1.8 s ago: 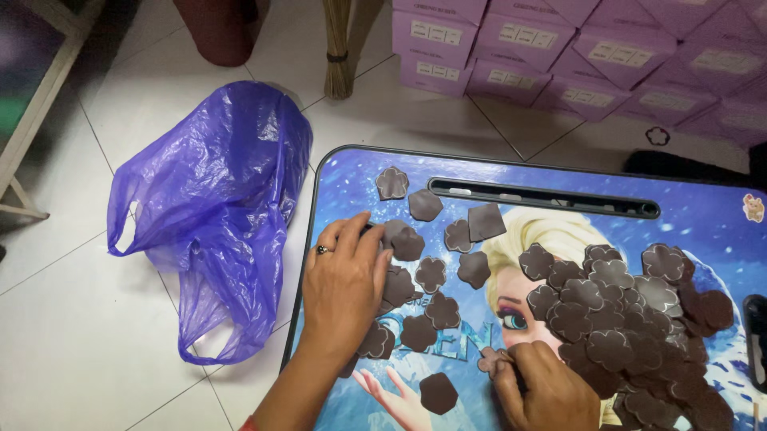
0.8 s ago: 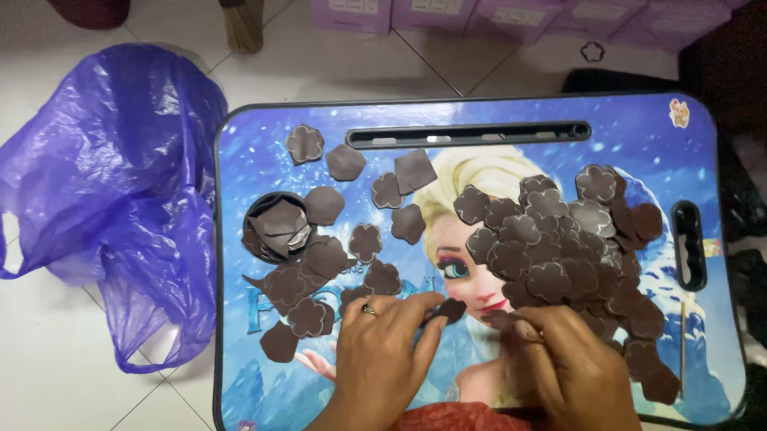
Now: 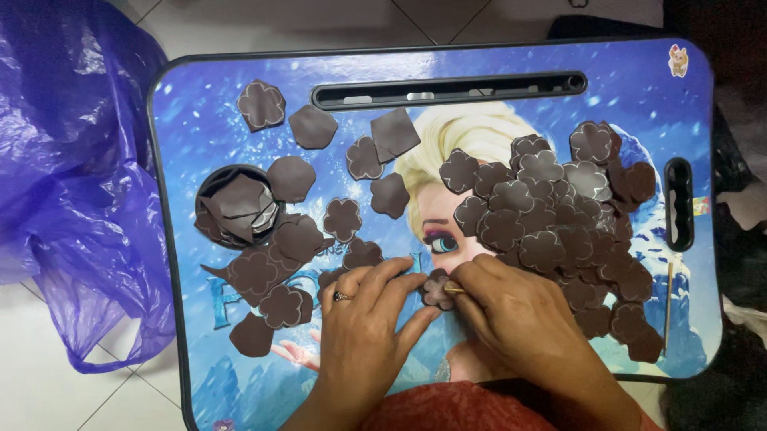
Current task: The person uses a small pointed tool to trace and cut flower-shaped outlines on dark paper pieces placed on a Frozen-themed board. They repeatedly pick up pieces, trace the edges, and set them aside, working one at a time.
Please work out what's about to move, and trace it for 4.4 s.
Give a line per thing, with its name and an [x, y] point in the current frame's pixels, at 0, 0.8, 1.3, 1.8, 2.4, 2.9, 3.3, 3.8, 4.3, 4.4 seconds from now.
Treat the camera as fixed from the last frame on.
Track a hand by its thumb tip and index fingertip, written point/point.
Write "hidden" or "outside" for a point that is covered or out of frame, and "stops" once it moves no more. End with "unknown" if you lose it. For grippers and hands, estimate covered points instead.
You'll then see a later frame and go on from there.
pale pink flower template: [439, 291] [432, 286] [439, 279] [443, 280] [439, 281] [438, 282] [438, 280] stops
thin pointed tracing stick: [455, 289] [441, 273] [474, 276] [476, 301] [477, 305] [476, 304] [477, 302] [474, 301] [480, 307] [479, 307]
dark brown paper piece: [436, 289] [430, 286] [439, 277] [443, 278] [439, 279] [438, 280] [438, 278] stops
left hand: [433, 312]/[420, 277] [427, 307]/[414, 272] [427, 288]/[422, 272] [426, 293]/[426, 273] [417, 293]/[422, 273] [412, 292]/[420, 272] [413, 291]/[421, 271] [423, 291]/[421, 269] [430, 288]/[425, 267] [431, 288]/[425, 267]
right hand: [456, 296]/[456, 283] [453, 291]/[443, 267] [465, 286]/[468, 268] [453, 303]/[463, 267] [448, 303]/[460, 269] [445, 301]/[460, 270] [446, 299]/[459, 268] [445, 298]/[457, 267] [453, 298]/[465, 268] [453, 297]/[464, 269]

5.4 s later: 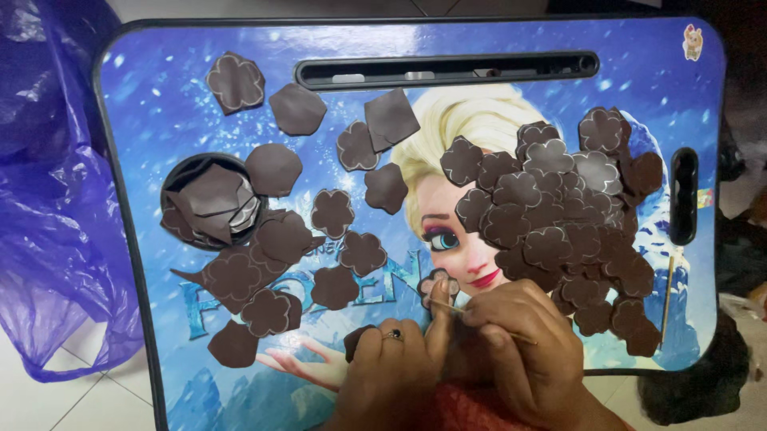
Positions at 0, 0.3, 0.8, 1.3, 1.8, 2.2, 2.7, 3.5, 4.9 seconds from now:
thin pointed tracing stick: [482, 322] [461, 320] [451, 324] [449, 320] [445, 320] [446, 322] [449, 322] [444, 310] [456, 300]
left hand: [419, 328]/[438, 283] [419, 338]/[427, 287] [416, 336]/[419, 303] [417, 339]/[419, 294] [415, 336]/[420, 287] [417, 338]/[423, 287] [415, 334]/[422, 287] [416, 337]/[416, 303] [416, 334]/[423, 285]
right hand: [489, 322]/[478, 311] [455, 321]/[451, 310] [441, 321]/[439, 311] [438, 316]/[439, 306] [436, 320]/[436, 311] [438, 322]/[438, 313] [442, 321]/[442, 312] [432, 306]/[433, 300] [449, 293]/[451, 290]

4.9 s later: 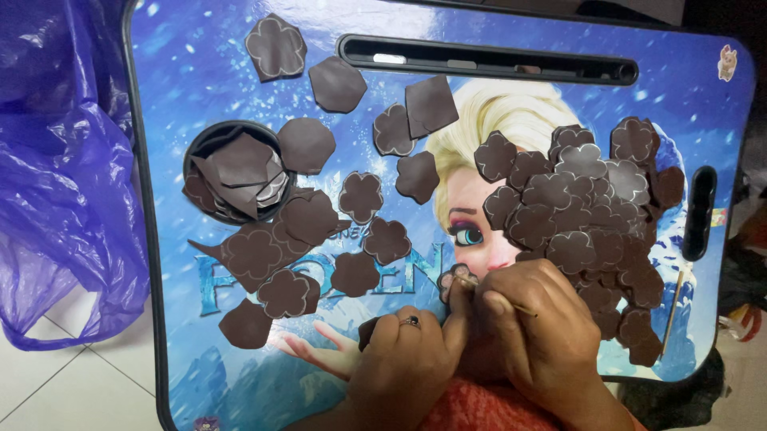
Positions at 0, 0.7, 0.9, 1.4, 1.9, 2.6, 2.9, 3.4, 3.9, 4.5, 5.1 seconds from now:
thin pointed tracing stick: [497, 297] [518, 293] [518, 294] [520, 299] [523, 302] [532, 310] [527, 317] [525, 320] [521, 328] [524, 332] [507, 335]
dark brown paper piece: [457, 283] [458, 283] [458, 283] [459, 283] [461, 282] [462, 283] [463, 284] [465, 285] [467, 284] stops
left hand: [440, 329]/[452, 280] [437, 329]/[458, 279] [438, 328]/[460, 279] [441, 327]/[459, 279] [443, 327]/[463, 278] [440, 325]/[466, 278] [441, 326]/[467, 278] [441, 327]/[467, 277] [455, 312]/[470, 274] [461, 308]/[473, 273] [436, 310]/[470, 274]
right hand: [490, 290]/[493, 287] [509, 283]/[512, 280] [508, 284]/[512, 281] [511, 288]/[514, 285] [515, 293]/[517, 289] [526, 302]/[529, 299] [516, 309]/[520, 306] [518, 313]/[522, 311] [514, 323]/[517, 319] [514, 327]/[517, 323] [495, 332]/[498, 324]

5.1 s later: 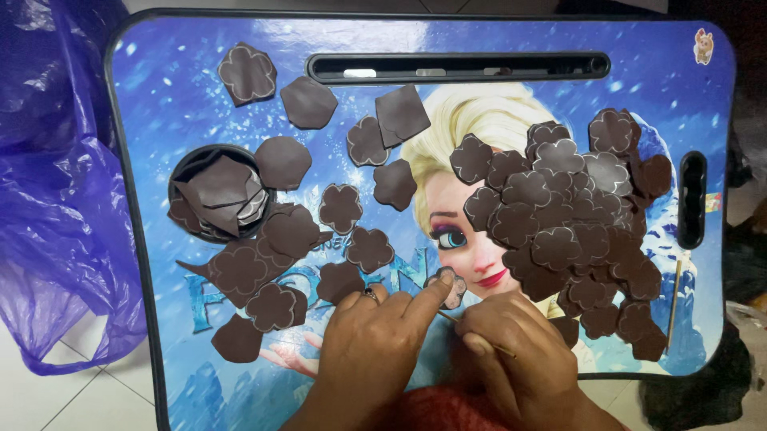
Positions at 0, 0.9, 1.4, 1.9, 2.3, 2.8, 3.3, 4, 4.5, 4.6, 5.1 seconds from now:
pale pink flower template: [447, 289] [446, 288] [446, 288] [448, 288] [449, 290] [448, 289] [447, 289] [445, 288] [441, 291] [448, 294] [376, 299]
thin pointed tracing stick: [478, 334] [479, 336] [489, 332] [501, 330] [504, 330] [489, 336] [511, 331] [471, 328] [500, 281] [485, 294] [494, 297]
left hand: [413, 314]/[443, 276] [414, 314]/[443, 278] [417, 313]/[444, 275] [419, 314]/[445, 275] [421, 315]/[447, 276] [421, 316]/[445, 277] [420, 325]/[445, 280] [429, 336]/[428, 312] [444, 311]/[426, 268] [446, 311]/[434, 274] [370, 306]/[367, 297]
right hand: [467, 332]/[468, 324] [468, 333]/[470, 325] [482, 331]/[484, 324] [493, 327]/[495, 323] [497, 324]/[499, 321] [481, 331]/[483, 326] [516, 330]/[514, 320] [461, 326]/[462, 319] [528, 304]/[515, 287] [507, 306]/[496, 285] [462, 325]/[487, 273]

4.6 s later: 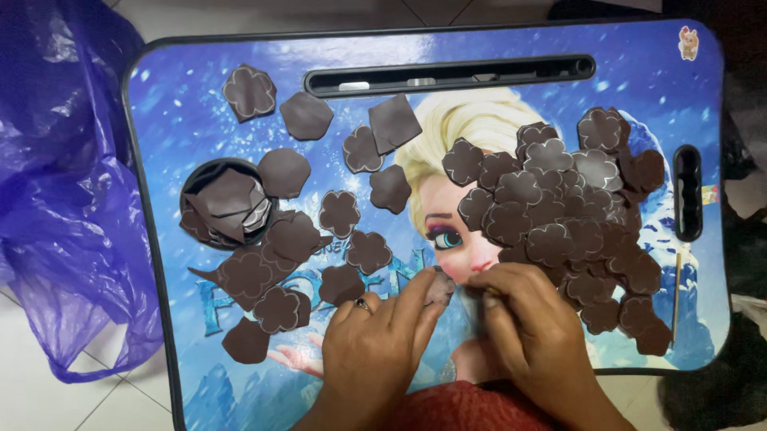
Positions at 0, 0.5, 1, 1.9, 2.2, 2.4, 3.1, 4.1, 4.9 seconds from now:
pale pink flower template: [439, 289] [370, 295] [368, 338] [447, 321] [447, 315] [448, 310] [477, 324] [459, 309] [441, 302]
thin pointed tracing stick: [475, 287] [482, 289] [454, 302] hidden hidden hidden hidden [505, 311] [470, 316]
dark brown paper piece with flower outline: [277, 310] [277, 310] [277, 310] [277, 310] [277, 310] [287, 309] [395, 297] [438, 304] [434, 302]
left hand: [438, 305]/[424, 270] [364, 302]/[362, 293] [358, 341]/[352, 330] [431, 343]/[414, 335] [379, 346]/[354, 325] [294, 342]/[249, 310] [370, 331]/[363, 302] [448, 339]/[426, 304] [437, 332]/[426, 297]
right hand: [496, 298]/[484, 278] [452, 317]/[474, 266] [432, 311]/[450, 290] [469, 325]/[459, 298] [466, 323]/[459, 294] [462, 318]/[455, 288] [499, 333]/[488, 302] [481, 313]/[483, 294] [453, 307]/[461, 291]

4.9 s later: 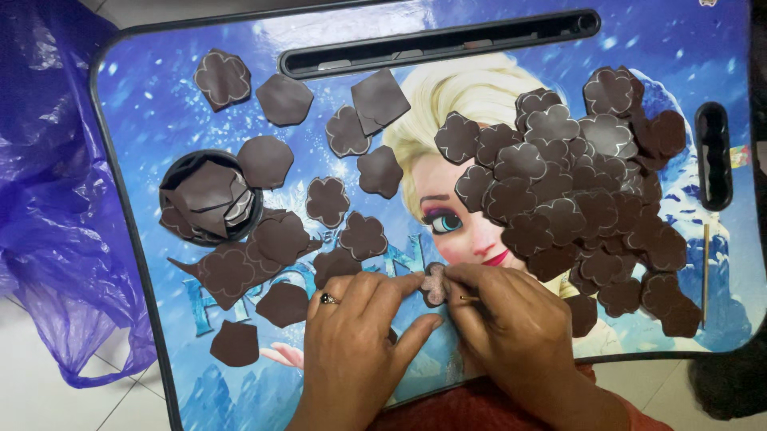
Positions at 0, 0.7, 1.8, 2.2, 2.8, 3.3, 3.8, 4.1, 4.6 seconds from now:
pale pink flower template: [436, 285] [434, 286] [441, 284] [440, 283] [505, 262] [451, 286] [445, 286] stops
thin pointed tracing stick: [469, 298] [464, 305] [483, 300] [483, 299] [490, 301] [495, 303] [488, 301] [488, 299] [494, 299]
left hand: [434, 318]/[419, 280] [428, 293]/[419, 286] [434, 307]/[422, 274] [435, 306]/[421, 275] [436, 300]/[430, 268] [416, 294]/[419, 270] [415, 295]/[418, 276] [417, 291]/[418, 275] [424, 292]/[417, 276]
right hand: [451, 290]/[458, 272] [448, 291]/[456, 273] [457, 310]/[465, 271] [454, 309]/[463, 269] [516, 286]/[535, 244] [473, 309]/[472, 267] [466, 308]/[465, 267] [463, 310]/[465, 268] [471, 311]/[472, 265]

